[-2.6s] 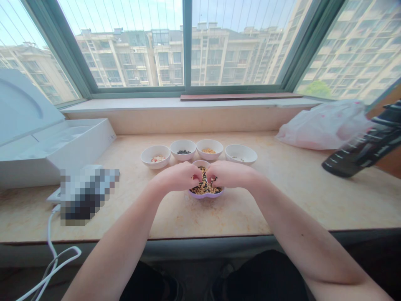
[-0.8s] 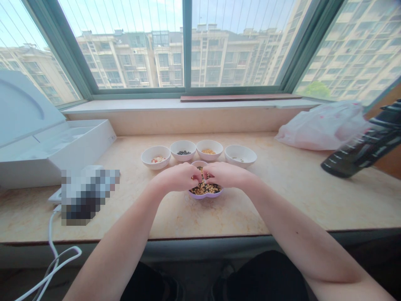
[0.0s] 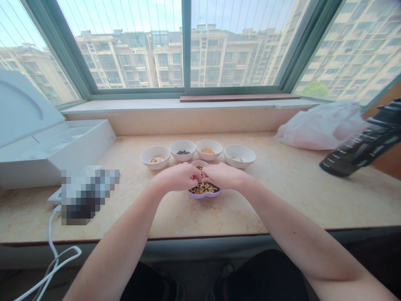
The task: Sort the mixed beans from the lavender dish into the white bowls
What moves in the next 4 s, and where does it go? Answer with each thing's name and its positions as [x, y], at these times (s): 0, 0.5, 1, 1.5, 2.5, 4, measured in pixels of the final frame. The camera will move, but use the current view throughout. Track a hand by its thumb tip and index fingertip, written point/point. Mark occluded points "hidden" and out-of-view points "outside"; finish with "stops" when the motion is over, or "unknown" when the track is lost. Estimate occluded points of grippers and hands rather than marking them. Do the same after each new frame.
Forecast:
left hand: [194, 182]/[191, 188] [194, 182]/[194, 188] [194, 182]/[198, 188] [194, 170]/[198, 176] [191, 164]/[194, 168] [197, 153]/[198, 153]
right hand: [203, 182]/[208, 183] [204, 182]/[208, 183] [204, 181]/[209, 184] [202, 168]/[199, 172] [198, 166]/[192, 162] [207, 147]/[205, 147]

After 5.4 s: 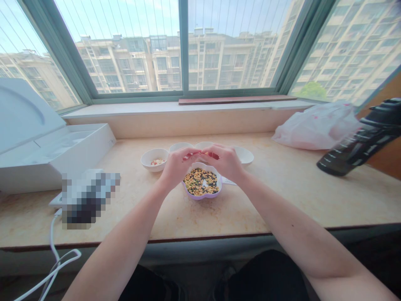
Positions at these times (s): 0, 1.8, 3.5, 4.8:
white bowl with pale and reddish beans: [155, 160] [153, 161] [272, 150] [276, 149]
right hand: [200, 156]/[201, 156] [161, 161]/[162, 164] [281, 156]/[279, 158] [277, 141]/[286, 142]

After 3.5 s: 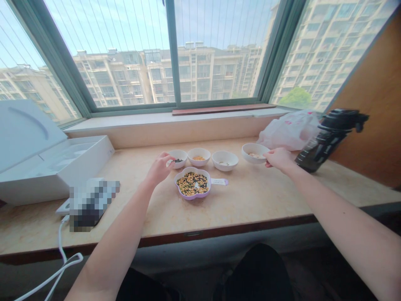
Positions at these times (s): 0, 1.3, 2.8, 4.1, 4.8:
white bowl with black beans: [177, 160] [177, 159] [161, 165] stops
white bowl with yellow beans: [199, 157] [199, 157] [199, 157] [185, 157] [185, 156]
white bowl with a few whitish pieces: [225, 161] [225, 161] [225, 161] hidden [214, 156]
left hand: [174, 162]/[176, 162] [177, 164]/[178, 163] [169, 169]/[170, 173] [179, 163]/[181, 165] [197, 183]/[196, 180]
right hand: [264, 158]/[262, 159] [259, 145]/[267, 145] [200, 158]/[200, 154] unknown

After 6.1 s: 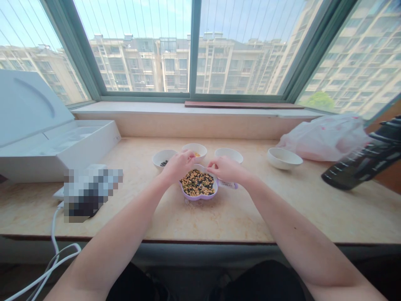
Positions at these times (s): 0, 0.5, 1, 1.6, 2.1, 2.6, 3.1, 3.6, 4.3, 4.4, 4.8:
left hand: [194, 159]/[195, 162] [199, 161]/[197, 166] [200, 162]/[201, 167] [192, 165]/[190, 169] [182, 156]/[181, 161] [182, 159]/[180, 163] [190, 148]/[189, 150] [199, 156]/[198, 158] [198, 156]/[199, 155] [195, 156]/[197, 155] [196, 176]/[197, 180]
right hand: [209, 168]/[209, 172] [221, 164]/[218, 166] [221, 170]/[220, 171] [214, 173]/[206, 173] [215, 162]/[217, 166] [217, 167]/[223, 172] [214, 153]/[214, 157] [211, 154]/[210, 155] [200, 158]/[197, 161] [201, 156]/[199, 158] [204, 152]/[201, 151]

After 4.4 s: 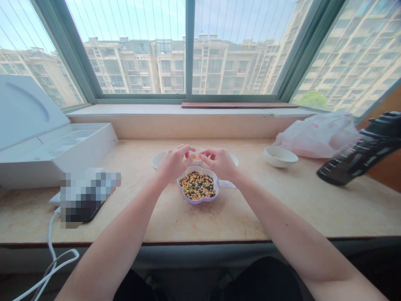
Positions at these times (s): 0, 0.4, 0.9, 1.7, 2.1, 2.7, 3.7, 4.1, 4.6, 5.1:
left hand: [193, 156]/[195, 156] [194, 177]/[195, 181] [199, 184]/[199, 186] [198, 184]/[201, 189] [200, 183]/[198, 189] [197, 181]/[201, 182] [180, 135]/[186, 153] [189, 148]/[185, 154] [169, 162]/[167, 163] [172, 159]/[171, 163]
right hand: [199, 156]/[197, 159] [202, 152]/[199, 151] [203, 158]/[201, 160] [201, 161]/[199, 163] [200, 161]/[198, 164] [201, 162]/[198, 164] [203, 158]/[201, 161] [203, 159]/[201, 161] [198, 168]/[196, 171] [188, 190]/[185, 190]

